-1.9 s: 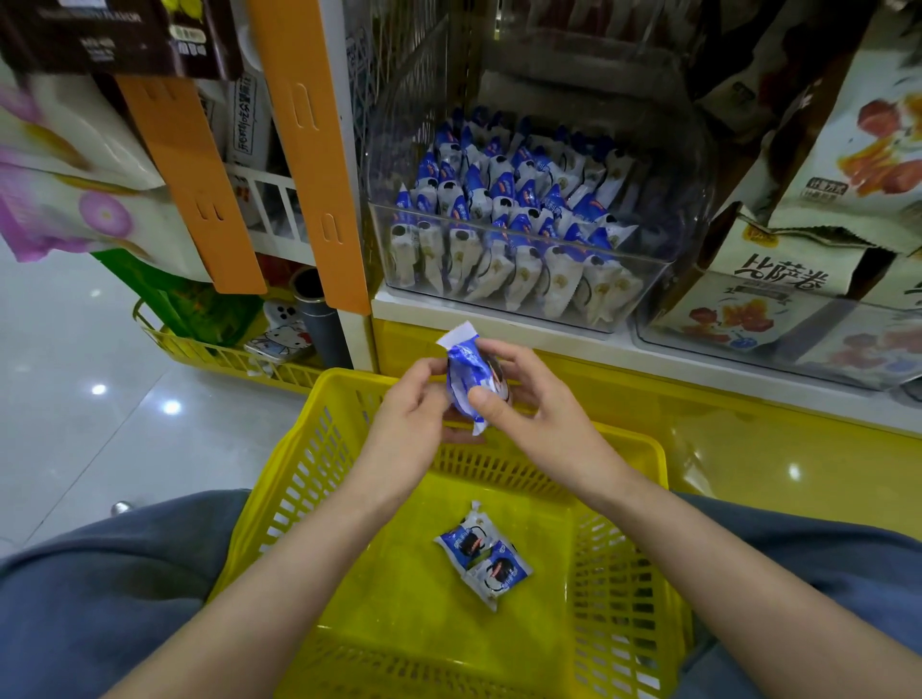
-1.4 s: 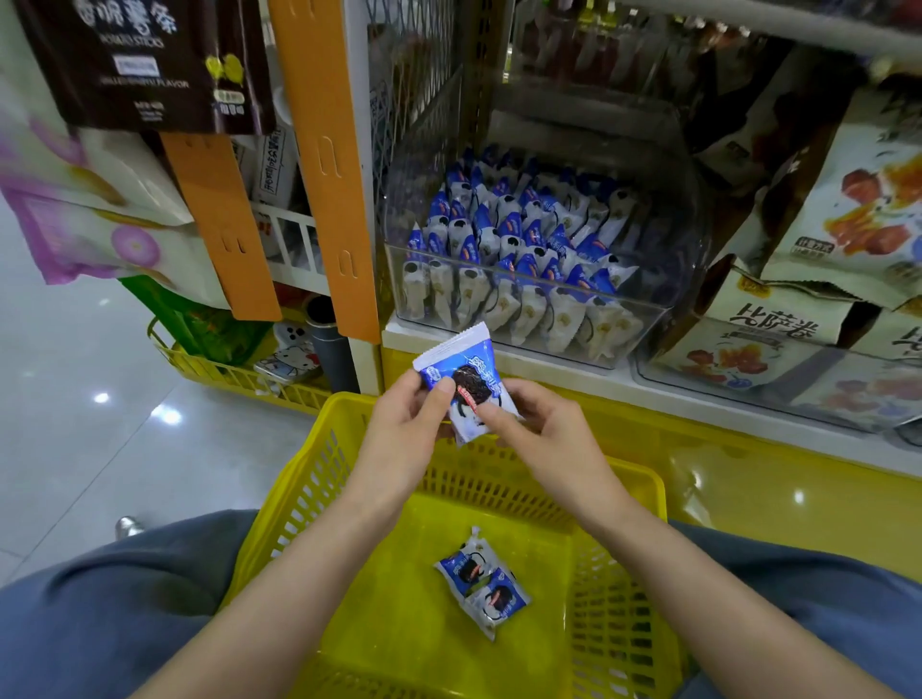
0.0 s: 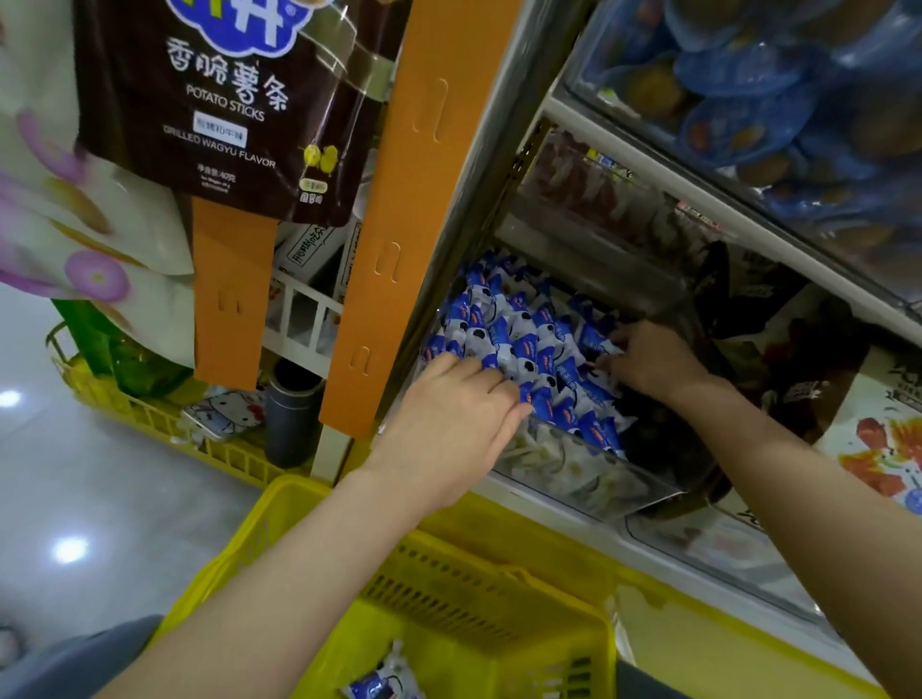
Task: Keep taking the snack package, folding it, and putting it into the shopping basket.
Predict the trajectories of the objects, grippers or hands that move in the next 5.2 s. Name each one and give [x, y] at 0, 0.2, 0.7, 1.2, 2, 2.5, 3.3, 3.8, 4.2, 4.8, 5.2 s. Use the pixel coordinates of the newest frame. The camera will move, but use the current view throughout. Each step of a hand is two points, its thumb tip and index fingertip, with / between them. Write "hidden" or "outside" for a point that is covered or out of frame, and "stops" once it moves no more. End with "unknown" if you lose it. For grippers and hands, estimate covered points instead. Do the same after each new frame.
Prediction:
blue and white Oreo snack packet: [601, 340] [592, 332] [584, 327] hidden hidden hidden hidden hidden hidden hidden hidden
blue and white Oreo snack packet: hidden hidden hidden hidden [488, 264] [547, 286] [456, 625] [467, 595] [449, 593] [469, 676] [494, 582]
left hand: [525, 396]/[500, 408] [526, 394]/[500, 406] [530, 396]/[504, 410] [512, 389]/[491, 398] [495, 390]/[484, 403] [507, 403]/[520, 385] [464, 549]/[458, 584] [473, 604]/[458, 573] [437, 552]/[433, 576] [465, 594]/[469, 621] [435, 540]/[465, 588]
right hand: [596, 352]/[613, 332] [584, 330]/[591, 335] [571, 329]/[572, 350] [564, 300]/[573, 306] [490, 252]/[493, 258] [571, 269]/[574, 264] [470, 543]/[478, 578] [503, 545]/[507, 565] [436, 641]/[454, 566] [469, 614]/[473, 616] [510, 574]/[511, 573]

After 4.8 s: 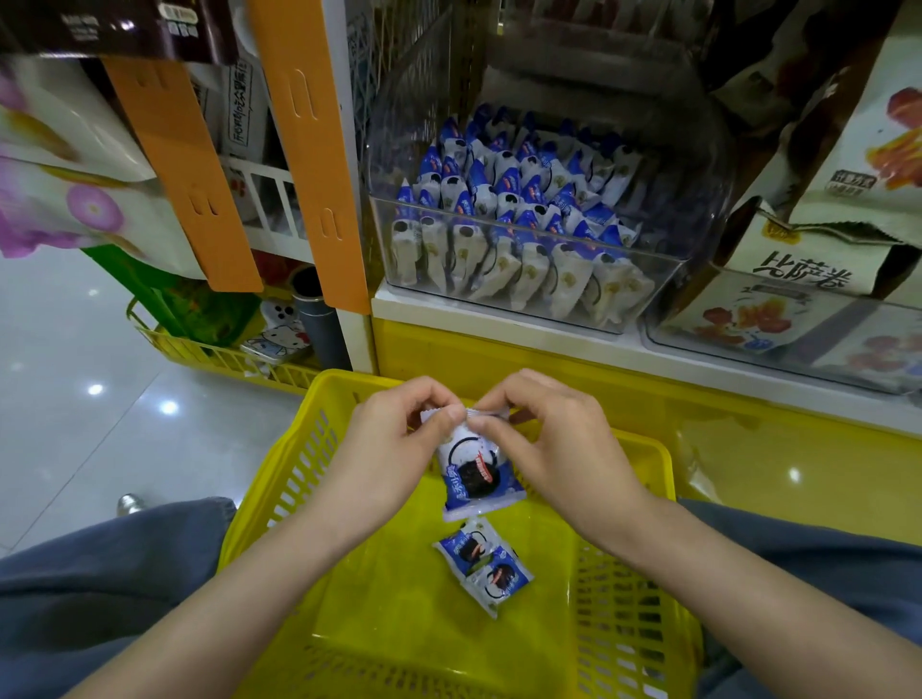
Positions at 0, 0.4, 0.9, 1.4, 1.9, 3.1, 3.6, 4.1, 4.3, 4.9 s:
blue and white Oreo snack packet: [475, 464] [483, 383] [469, 385] [481, 401] [477, 412] [468, 403] [483, 404] [479, 376] [476, 383] [458, 379]
left hand: [464, 404]/[467, 421] [430, 366]/[468, 403] [454, 387]/[471, 365] [490, 416]/[474, 373] [463, 411]/[469, 383] [449, 383]/[466, 386] [473, 375]/[481, 380] [437, 334]/[458, 345] [450, 328]/[468, 348] [431, 308]/[444, 328]
right hand: [464, 414]/[470, 416] [498, 374]/[498, 372] [487, 379]/[479, 366] [477, 391]/[483, 395] [461, 412]/[468, 388] [453, 417]/[449, 365] [448, 445]/[483, 354] [513, 394]/[517, 401] [505, 396]/[510, 398] [483, 385]/[469, 375]

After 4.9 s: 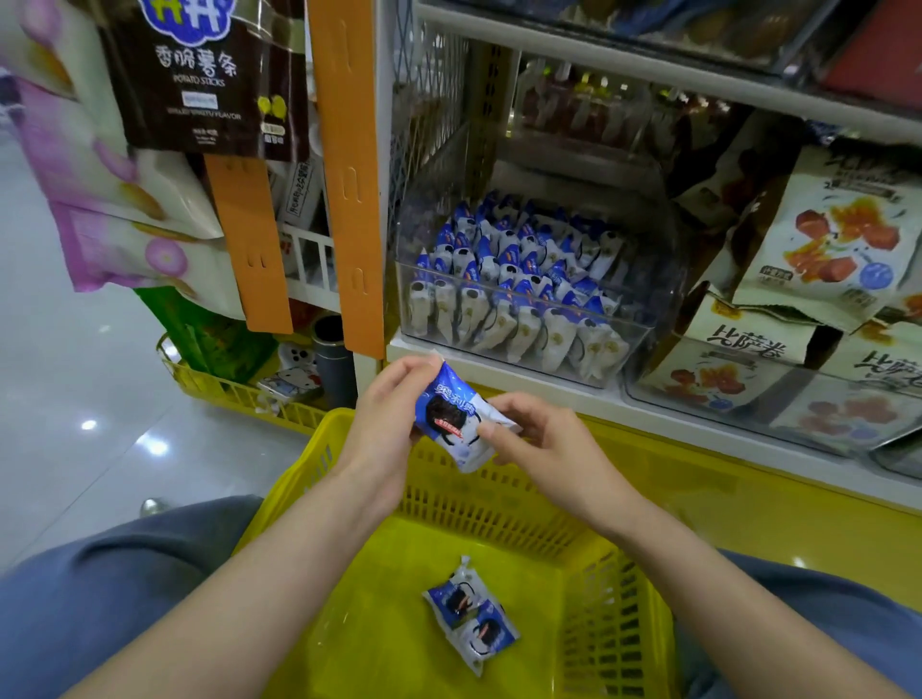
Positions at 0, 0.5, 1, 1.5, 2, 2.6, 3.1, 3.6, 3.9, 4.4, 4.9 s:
blue and white Oreo snack packet: [458, 415] [504, 252] [505, 165] [478, 197] hidden hidden hidden hidden hidden hidden hidden
blue and white Oreo snack packet: hidden hidden hidden hidden [490, 201] [492, 175] [458, 277] [461, 442] [463, 463] [478, 398] [462, 452]
left hand: [440, 354]/[450, 371] [450, 244]/[457, 234] [468, 272]/[458, 292] [465, 270]/[457, 288] [464, 272]/[458, 288] [465, 275]/[460, 294] [429, 280]/[434, 268] [463, 412]/[464, 409] [457, 399]/[453, 426] [448, 398]/[448, 397] [450, 397]/[447, 422]
right hand: [479, 422]/[467, 413] [518, 259]/[514, 248] [500, 166]/[516, 167] [475, 194]/[479, 204] [493, 191]/[497, 199] [507, 156]/[506, 162] [485, 255]/[483, 260] [475, 396]/[470, 418] [457, 411]/[463, 421] [511, 402]/[505, 410] [470, 411]/[468, 409]

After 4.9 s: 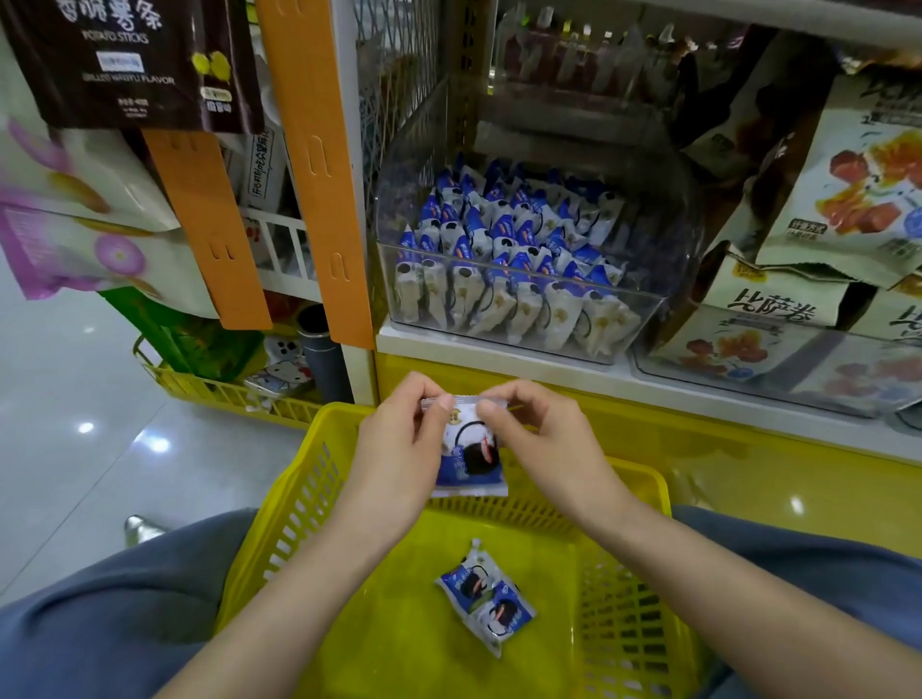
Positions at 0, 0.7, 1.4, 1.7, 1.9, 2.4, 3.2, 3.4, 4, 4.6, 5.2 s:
blue and white Oreo snack packet: [467, 448] [490, 395] [472, 397] [486, 396] [491, 397] [492, 406] [485, 411] [485, 409] [482, 404] [460, 387] [451, 372]
left hand: [450, 390]/[448, 418] [436, 377]/[459, 404] [457, 388]/[461, 366] [488, 418]/[474, 377] [472, 416]/[474, 379] [472, 407]/[470, 392] [467, 411]/[461, 392] [468, 400]/[457, 391] [459, 381]/[468, 384] [433, 363]/[460, 371] [411, 343]/[450, 354]
right hand: [472, 402]/[470, 401] [510, 365]/[513, 366] [485, 388]/[462, 389] [491, 385]/[483, 384] [485, 395]/[485, 381] [481, 399]/[490, 387] [464, 416]/[483, 392] [466, 411]/[481, 385] [472, 396]/[470, 371] [484, 394]/[478, 384] [468, 417]/[466, 394]

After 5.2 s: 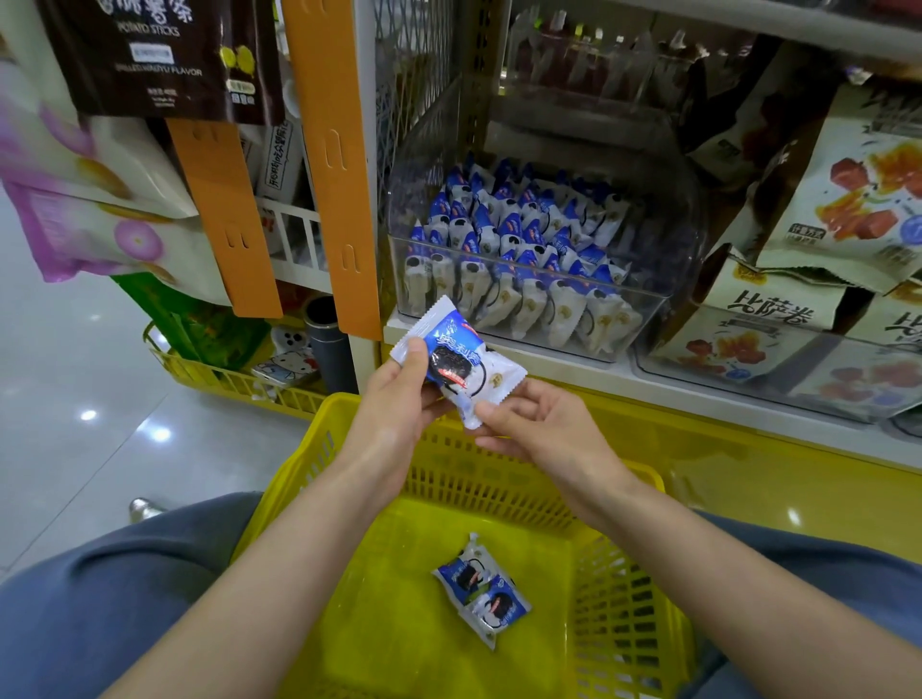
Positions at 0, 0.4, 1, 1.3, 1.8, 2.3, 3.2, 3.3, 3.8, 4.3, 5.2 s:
blue and white Oreo snack packet: [457, 363] [465, 340] [395, 222] [399, 206] [397, 207] [436, 231] [490, 185] [523, 149] [498, 150] [482, 173] hidden
blue and white Oreo snack packet: hidden hidden hidden hidden [501, 129] [499, 203] [411, 270] [403, 262] [410, 224] [410, 215] [453, 367]
left hand: [419, 334]/[456, 346] [485, 339]/[482, 312] [398, 217]/[393, 195] [400, 199]/[397, 185] [395, 204]/[397, 195] [420, 244]/[441, 251] [411, 252]/[414, 235] [404, 245]/[403, 227] [411, 210]/[410, 188] [410, 198]/[410, 183] [456, 355]/[460, 338]
right hand: [472, 407]/[470, 385] [481, 378]/[493, 349] [502, 153]/[505, 149] [496, 162]/[512, 179] [517, 97]/[520, 96] [504, 174]/[505, 186] [501, 185]/[503, 184] [527, 149]/[537, 153] [499, 147]/[512, 144] [483, 165]/[495, 178] [467, 329]/[454, 327]

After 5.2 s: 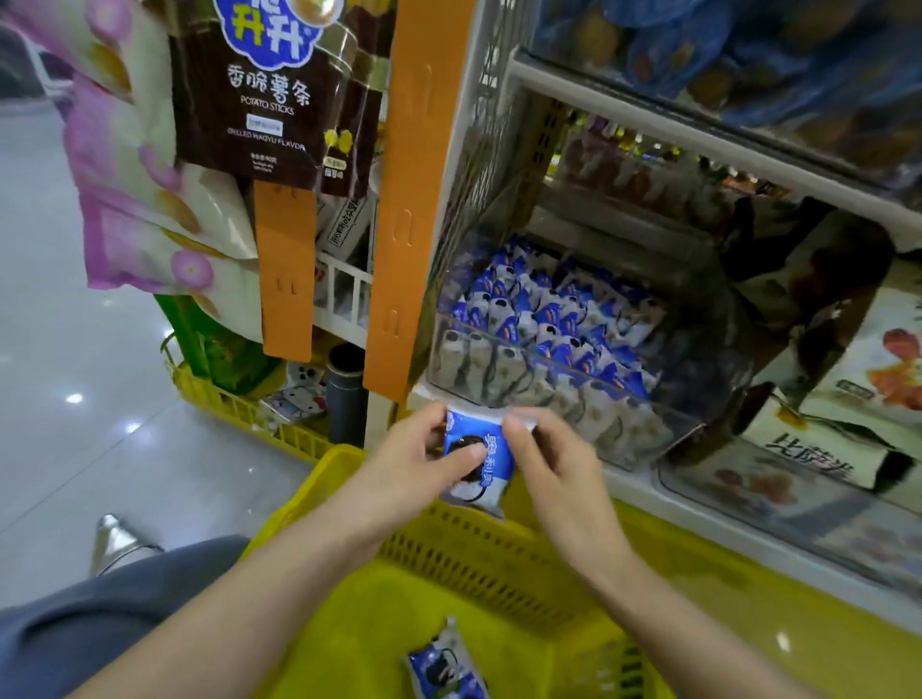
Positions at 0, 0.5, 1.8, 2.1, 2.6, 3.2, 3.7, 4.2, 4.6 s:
blue and white Oreo snack packet: [480, 457] [481, 546] [489, 519] [493, 525] [524, 459] [510, 457] [526, 469] [526, 473] [511, 484]
left hand: [485, 444]/[490, 426] [492, 479]/[486, 510] [484, 454]/[487, 480] [500, 459]/[500, 485] [495, 446]/[509, 472] [497, 444]/[518, 442] [532, 487]/[526, 448] [527, 477]/[514, 466] [503, 461]/[492, 463]
right hand: [501, 420]/[488, 417] [488, 502]/[497, 518] [487, 492]/[499, 471] [497, 482]/[502, 494] [554, 441]/[546, 441] [541, 448]/[526, 435] [527, 460]/[526, 444] [533, 453]/[530, 461] [505, 475]/[523, 476]

